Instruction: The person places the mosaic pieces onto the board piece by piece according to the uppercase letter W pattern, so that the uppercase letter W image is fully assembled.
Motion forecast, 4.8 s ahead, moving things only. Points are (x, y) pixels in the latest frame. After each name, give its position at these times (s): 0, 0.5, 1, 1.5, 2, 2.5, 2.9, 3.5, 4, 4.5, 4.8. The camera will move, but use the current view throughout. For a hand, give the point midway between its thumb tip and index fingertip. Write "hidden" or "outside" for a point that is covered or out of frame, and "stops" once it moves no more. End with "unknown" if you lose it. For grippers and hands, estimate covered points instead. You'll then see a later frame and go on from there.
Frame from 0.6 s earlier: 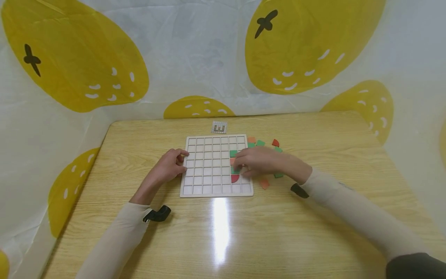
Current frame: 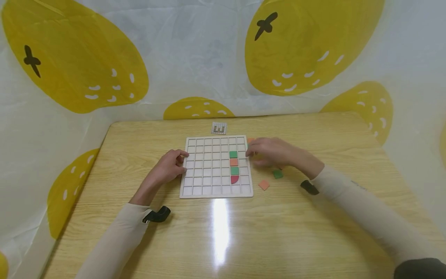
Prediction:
green square tile: (260, 145) (260, 145) (260, 144) (260, 144) (259, 145) (259, 145) (258, 145) (254, 149) (246, 155) (238, 162) (234, 167)
right hand: (256, 161) (261, 152) (265, 147) (265, 147) (265, 147) (265, 148) (265, 148) (258, 151) (251, 157) (243, 164) (239, 169)

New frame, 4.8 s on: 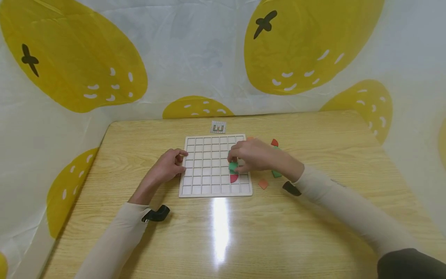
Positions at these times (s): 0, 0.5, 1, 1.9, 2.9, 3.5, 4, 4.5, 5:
green square tile: (233, 167) (229, 173) (225, 178) stops
right hand: (238, 168) (233, 176) (231, 179) (232, 179) (253, 173) (263, 176) (268, 184) stops

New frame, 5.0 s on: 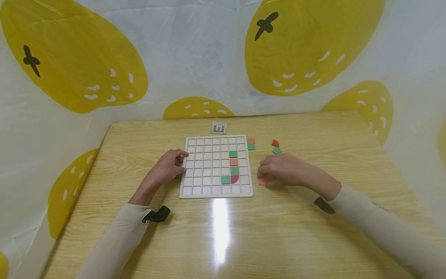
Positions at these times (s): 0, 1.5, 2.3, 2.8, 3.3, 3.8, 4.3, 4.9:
orange square tile: (263, 181) (250, 172) (234, 173) (226, 175) (219, 177) (217, 179) stops
right hand: (269, 183) (254, 173) (240, 175) (231, 177) (225, 178) (222, 180) (223, 181) (239, 171)

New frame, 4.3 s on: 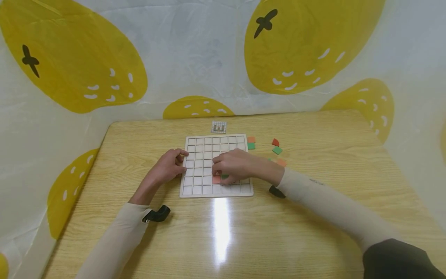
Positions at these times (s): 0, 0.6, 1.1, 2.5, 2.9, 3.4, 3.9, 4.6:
green square tile: (270, 160) (270, 160) (270, 160) (270, 160) (265, 164) (265, 163) (263, 162) (250, 161)
right hand: (224, 180) (239, 171) (255, 164) (274, 164) (272, 165) (271, 165) (269, 164) (255, 163)

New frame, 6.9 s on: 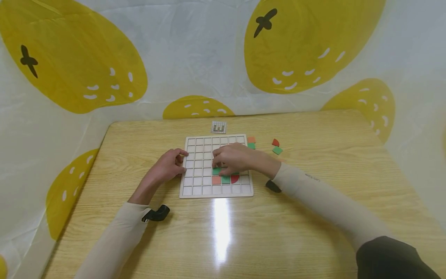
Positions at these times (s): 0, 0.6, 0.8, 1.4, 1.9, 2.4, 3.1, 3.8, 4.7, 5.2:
orange square tile: (251, 140) (251, 140) (251, 140) (251, 140) (251, 140) (252, 139) (257, 142) stops
right hand: (221, 172) (225, 169) (233, 164) (251, 149) (257, 141) (256, 142) (261, 144) (264, 144) (266, 144) (262, 144)

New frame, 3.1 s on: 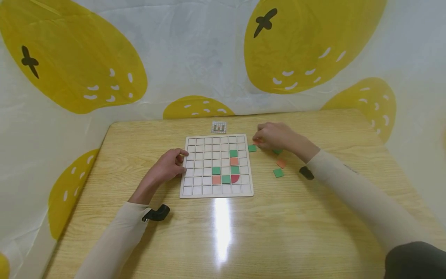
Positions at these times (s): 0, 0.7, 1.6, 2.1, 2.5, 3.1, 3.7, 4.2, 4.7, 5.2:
orange square tile: (257, 142) (260, 142) (260, 141) (257, 142) (252, 144) (241, 147) (232, 152) (226, 155) (219, 160) (216, 162)
right hand: (261, 144) (265, 144) (266, 144) (262, 144) (257, 145) (245, 149) (237, 153) (230, 158) (223, 161) (221, 164)

